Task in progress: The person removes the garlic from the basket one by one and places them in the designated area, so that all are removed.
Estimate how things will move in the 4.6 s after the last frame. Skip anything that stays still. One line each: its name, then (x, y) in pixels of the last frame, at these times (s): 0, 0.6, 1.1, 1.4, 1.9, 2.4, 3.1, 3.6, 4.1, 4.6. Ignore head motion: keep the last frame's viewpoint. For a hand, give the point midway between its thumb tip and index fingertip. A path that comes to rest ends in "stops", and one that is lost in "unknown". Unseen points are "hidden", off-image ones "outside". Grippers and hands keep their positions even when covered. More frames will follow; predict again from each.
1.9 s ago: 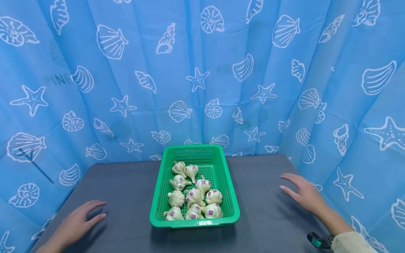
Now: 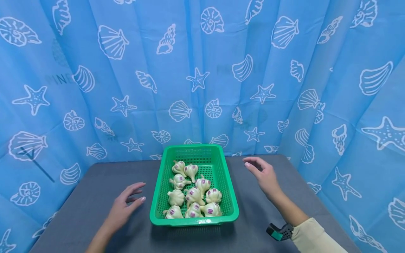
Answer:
left hand: (150, 190) (162, 188) stops
right hand: (249, 162) (228, 155) (210, 147) (205, 146) (199, 160) (198, 175) (197, 181) stops

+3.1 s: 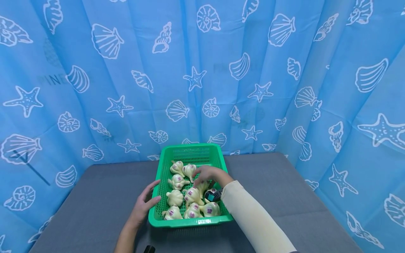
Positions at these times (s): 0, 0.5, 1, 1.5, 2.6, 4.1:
white garlic bulb with purple marks: (202, 186) (201, 185) (201, 185) (198, 183) (208, 177) (242, 165)
right hand: (196, 181) (197, 183) (197, 185) (197, 182) (210, 175) (247, 163)

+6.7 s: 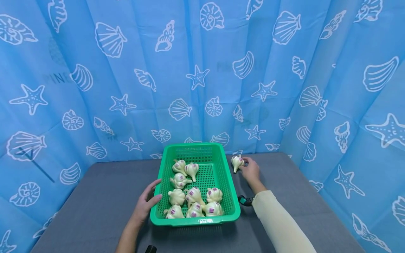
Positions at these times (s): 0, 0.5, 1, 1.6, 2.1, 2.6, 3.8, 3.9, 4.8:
right hand: (245, 163) (244, 165) (244, 163) (235, 160) (233, 160) (241, 160) (243, 152) (242, 151) (227, 143)

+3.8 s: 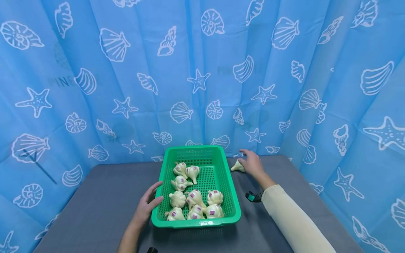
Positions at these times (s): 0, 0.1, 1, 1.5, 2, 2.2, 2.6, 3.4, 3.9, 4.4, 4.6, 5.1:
white garlic bulb with purple marks: (192, 172) (192, 172) (192, 172) (192, 172) (192, 172) (192, 172) (192, 172) (194, 179) (196, 184) (198, 180) (201, 180) (208, 175)
right hand: (243, 155) (243, 153) (228, 146) (217, 147) (208, 150) (205, 154) (199, 160) (192, 179) (194, 187) (197, 182) (199, 181) (208, 176)

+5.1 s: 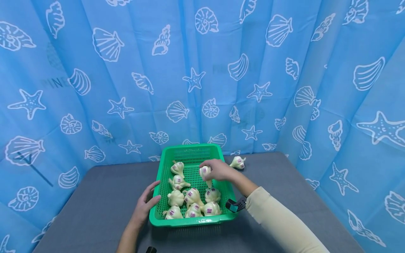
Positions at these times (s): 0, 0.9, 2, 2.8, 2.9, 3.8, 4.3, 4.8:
white garlic bulb with purple marks: (206, 173) (224, 158) (244, 156) (256, 166) stops
right hand: (205, 174) (224, 155) (247, 153) (260, 163) (262, 164) stops

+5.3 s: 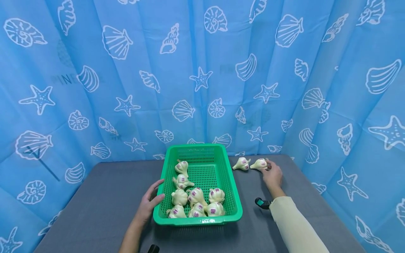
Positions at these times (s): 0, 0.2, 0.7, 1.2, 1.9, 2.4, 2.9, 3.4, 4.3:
right hand: (269, 165) (267, 165) (268, 165) (259, 156) (236, 160) (222, 169) (211, 182) (206, 185) (210, 197)

